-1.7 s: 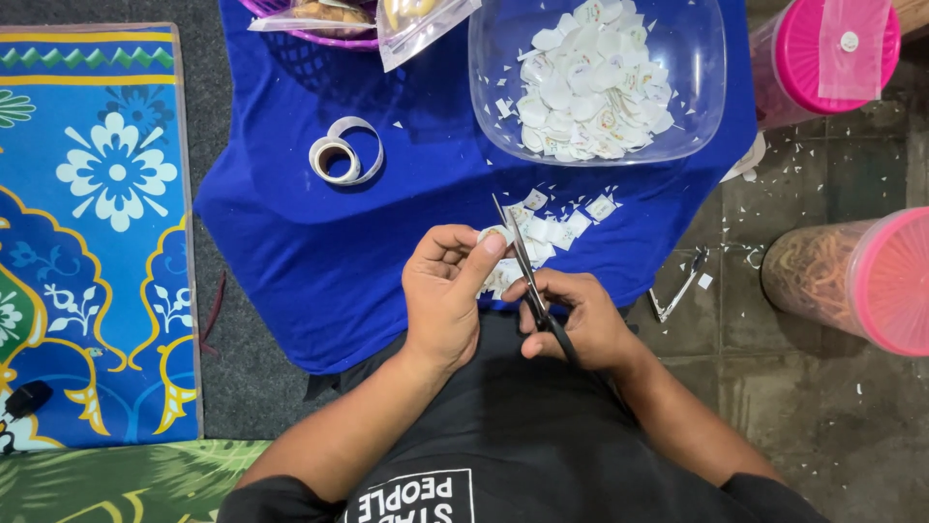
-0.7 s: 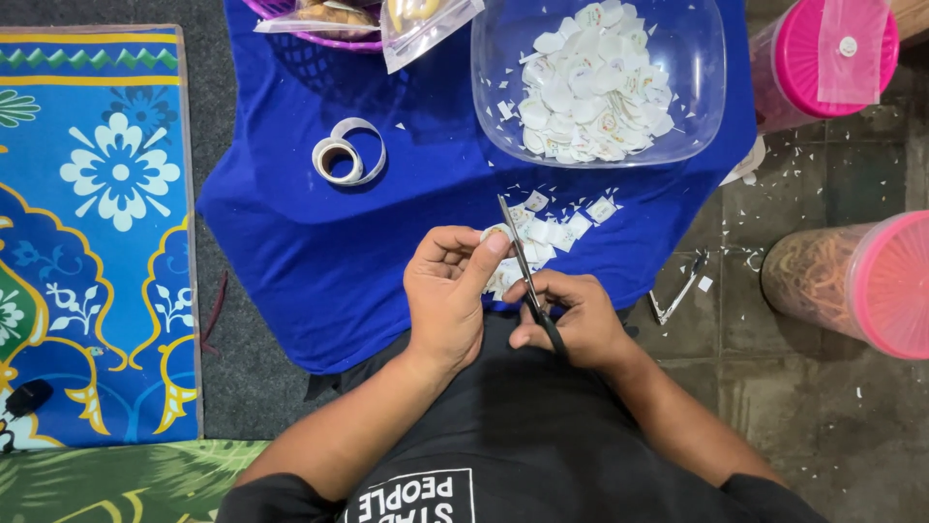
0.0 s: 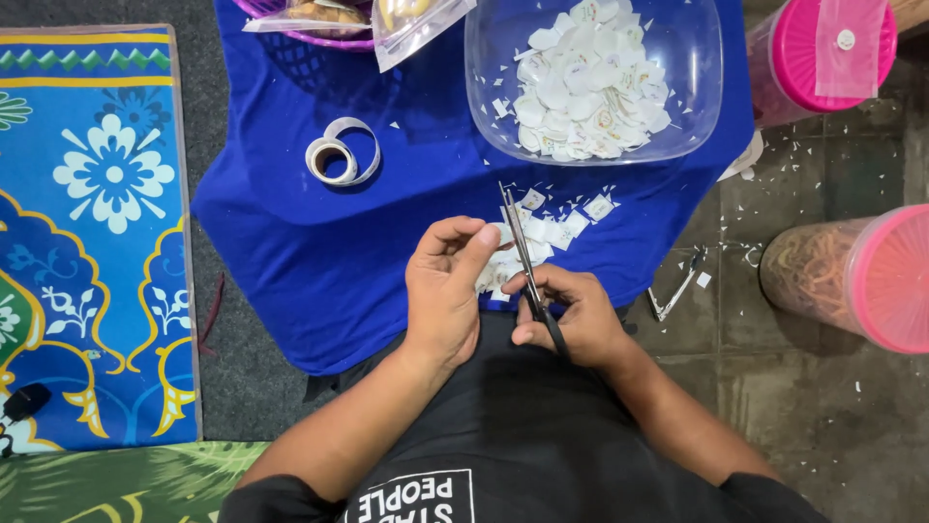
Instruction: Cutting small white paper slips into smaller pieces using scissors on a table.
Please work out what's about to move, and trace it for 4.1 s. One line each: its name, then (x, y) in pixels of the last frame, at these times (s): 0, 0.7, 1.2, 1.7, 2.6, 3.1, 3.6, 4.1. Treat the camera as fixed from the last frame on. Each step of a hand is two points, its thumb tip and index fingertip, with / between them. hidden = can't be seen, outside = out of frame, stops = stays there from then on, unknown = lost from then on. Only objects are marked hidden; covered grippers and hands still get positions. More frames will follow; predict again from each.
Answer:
black-handled scissors: (528, 276) (518, 276) (522, 272) (535, 268) (528, 280) (526, 281) (524, 283) (564, 257)
small white paper slip: (495, 234) (485, 226) (493, 229) (498, 233) (493, 234) (493, 235) (490, 239) (532, 178)
left hand: (491, 232)/(479, 222) (477, 223)/(469, 221) (487, 223)/(486, 209) (489, 232)/(493, 228) (492, 231)/(496, 232) (492, 233)/(494, 232) (493, 233)/(495, 233) (535, 184)/(521, 169)
right hand: (507, 339)/(506, 292) (495, 329)/(499, 291) (498, 319)/(505, 286) (509, 320)/(515, 285) (513, 356)/(504, 305) (505, 351)/(504, 307) (506, 347)/(506, 306) (530, 314)/(532, 279)

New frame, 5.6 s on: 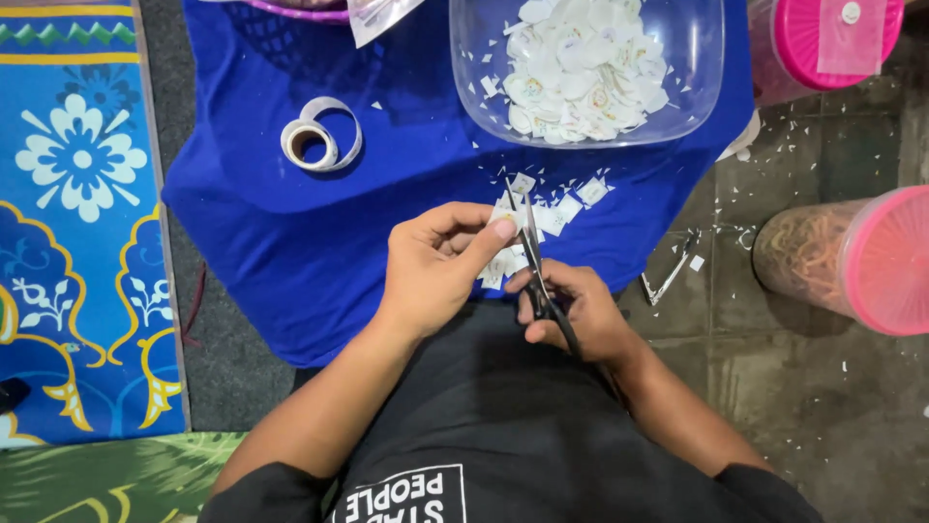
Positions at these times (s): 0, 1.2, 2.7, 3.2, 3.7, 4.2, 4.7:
black-handled scissors: (537, 275) (732, 265) (513, 272) (515, 274) (517, 279) (522, 280) (524, 282)
small white paper slip: (508, 221) (466, 233) (462, 230) (470, 236) (475, 240) (481, 244) (483, 246)
left hand: (510, 226)/(508, 216) (472, 223)/(469, 219) (473, 234)/(469, 228) (482, 240)/(476, 234) (487, 244)/(483, 240) (491, 246)/(487, 240) (495, 248)/(490, 242)
right hand: (523, 340)/(511, 289) (620, 285)/(619, 271) (495, 337)/(496, 294) (496, 342)/(499, 298) (499, 339)/(503, 302) (502, 338)/(509, 301) (506, 354)/(508, 306)

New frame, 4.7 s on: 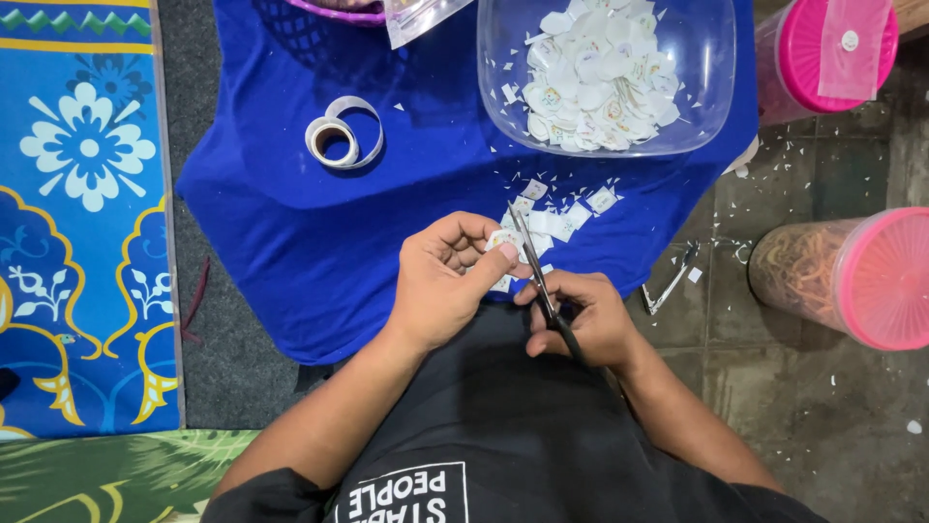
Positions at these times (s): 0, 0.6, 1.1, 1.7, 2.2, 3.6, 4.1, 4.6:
black-handled scissors: (540, 283) (540, 284) (540, 276) (539, 272) (529, 271) (522, 267) (531, 264) (530, 267)
small white paper slip: (505, 245) (505, 246) (495, 237) (505, 223) (500, 216) (496, 208) (468, 210) (472, 216)
left hand: (516, 247)/(512, 241) (518, 249)/(515, 240) (502, 237)/(501, 226) (512, 230)/(497, 220) (504, 222)/(494, 218) (498, 212)/(489, 210) (473, 210)/(473, 202) (476, 219)/(473, 215)
right hand: (521, 353)/(522, 306) (519, 341)/(526, 303) (517, 338)/(522, 296) (521, 335)/(519, 293) (508, 336)/(507, 297) (493, 321)/(502, 289) (499, 314)/(509, 286) (502, 319)/(509, 289)

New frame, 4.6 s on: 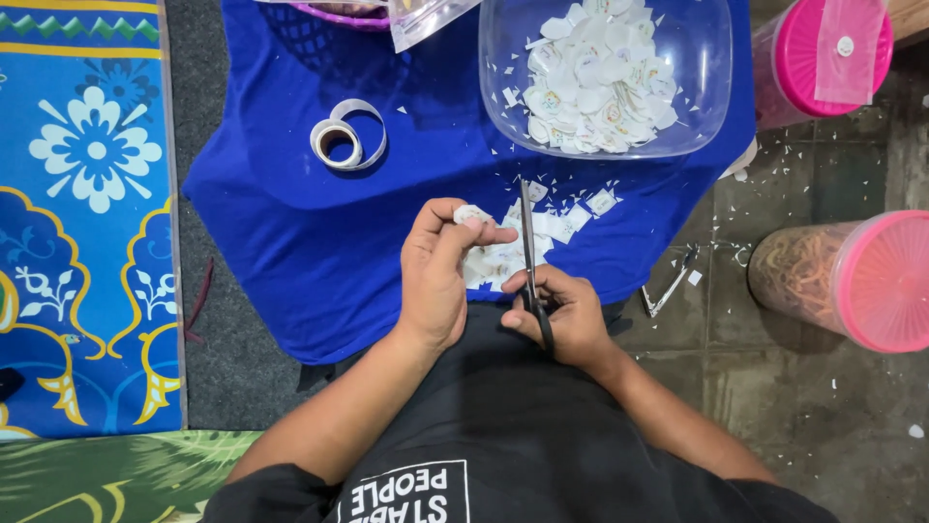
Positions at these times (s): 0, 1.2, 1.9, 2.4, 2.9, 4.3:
black-handled scissors: (530, 267) (527, 270) (546, 267) (593, 253) (602, 249) (544, 282)
small white paper slip: (472, 216) (500, 223) (506, 216) hidden hidden hidden
white paper slip with yellow print: (536, 192) (536, 192) (536, 192) (536, 192) (536, 192) (511, 236)
left hand: (476, 219)/(473, 215) (505, 227)/(504, 243) (515, 217)/(508, 221) (578, 72)/(593, 19) (537, 213)/(520, 187) (528, 248)/(522, 239)
right hand: (501, 318)/(509, 289) (500, 327)/(509, 292) (509, 326)/(515, 285) (555, 294)/(552, 272) (563, 267)/(563, 256) (519, 348)/(525, 307)

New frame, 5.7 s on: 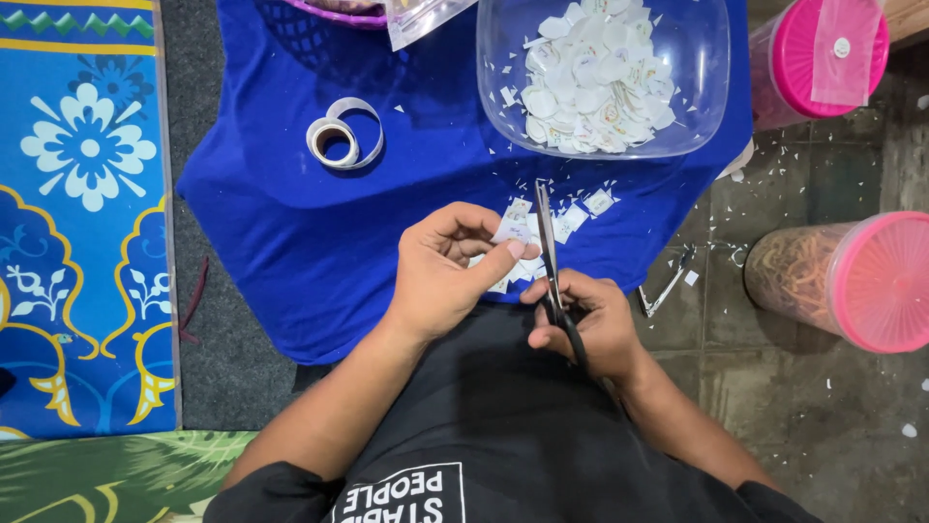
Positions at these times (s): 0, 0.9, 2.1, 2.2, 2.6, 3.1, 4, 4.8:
black-handled scissors: (552, 276) (545, 271) (595, 249) (595, 254) (603, 249) (625, 250) (550, 279) (552, 278)
white paper slip with yellow print: (515, 232) (491, 222) (526, 286) (525, 286) (529, 289) (549, 275) (528, 239) (536, 248)
left hand: (523, 246)/(513, 232) (486, 221)/(509, 214) (526, 298)/(502, 305) (525, 298)/(502, 307) (528, 304)/(508, 308) (545, 286)/(542, 289) (509, 244)/(528, 254) (513, 251)/(532, 261)
right hand: (522, 341)/(530, 301) (521, 324)/(524, 294) (535, 292)/(551, 252) (531, 295)/(549, 258) (534, 288)/(555, 252) (554, 286)/(572, 253) (523, 356)/(523, 304) (524, 343)/(532, 302)

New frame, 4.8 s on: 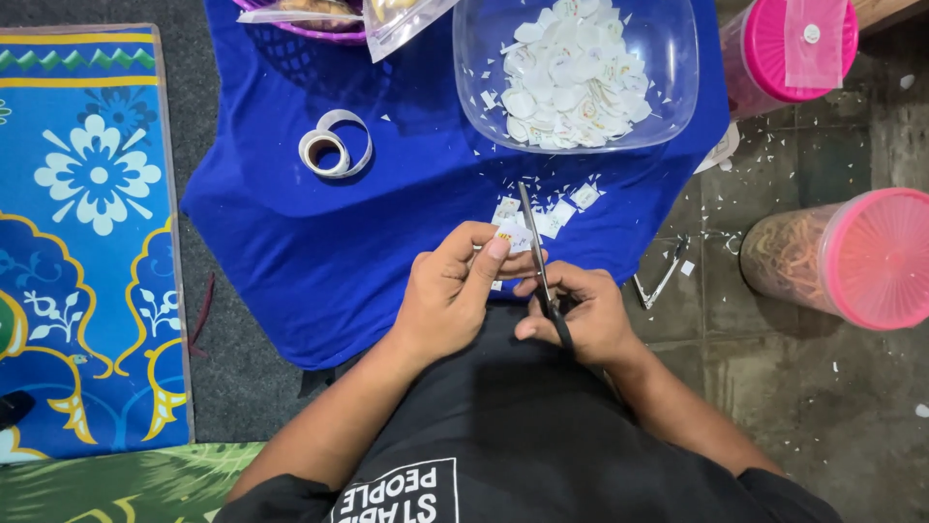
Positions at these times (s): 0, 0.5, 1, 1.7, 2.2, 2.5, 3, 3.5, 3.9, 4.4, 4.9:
black-handled scissors: (540, 270) (540, 272) (541, 272) (541, 275) (543, 273) (562, 257) (546, 265) (532, 278) (529, 269) stops
white paper slip with yellow print: (515, 237) (514, 238) (516, 239) (516, 239) (517, 240) (513, 252) (491, 242) (492, 233) (500, 221) stops
left hand: (495, 241)/(515, 251) (495, 243)/(512, 250) (500, 243)/(517, 252) (500, 243)/(519, 250) (504, 244)/(521, 252) (514, 259)/(509, 264) (492, 244)/(489, 223) (490, 238)/(484, 217) (493, 226)/(485, 207) stops
right hand: (515, 334)/(522, 295) (517, 344)/(522, 298) (511, 341)/(521, 304) (520, 353)/(521, 300) (516, 341)/(522, 299) (526, 320)/(533, 281) (519, 319)/(524, 284) (519, 354)/(510, 300) (505, 341)/(504, 293) (502, 333)/(507, 297) (506, 339)/(508, 299)

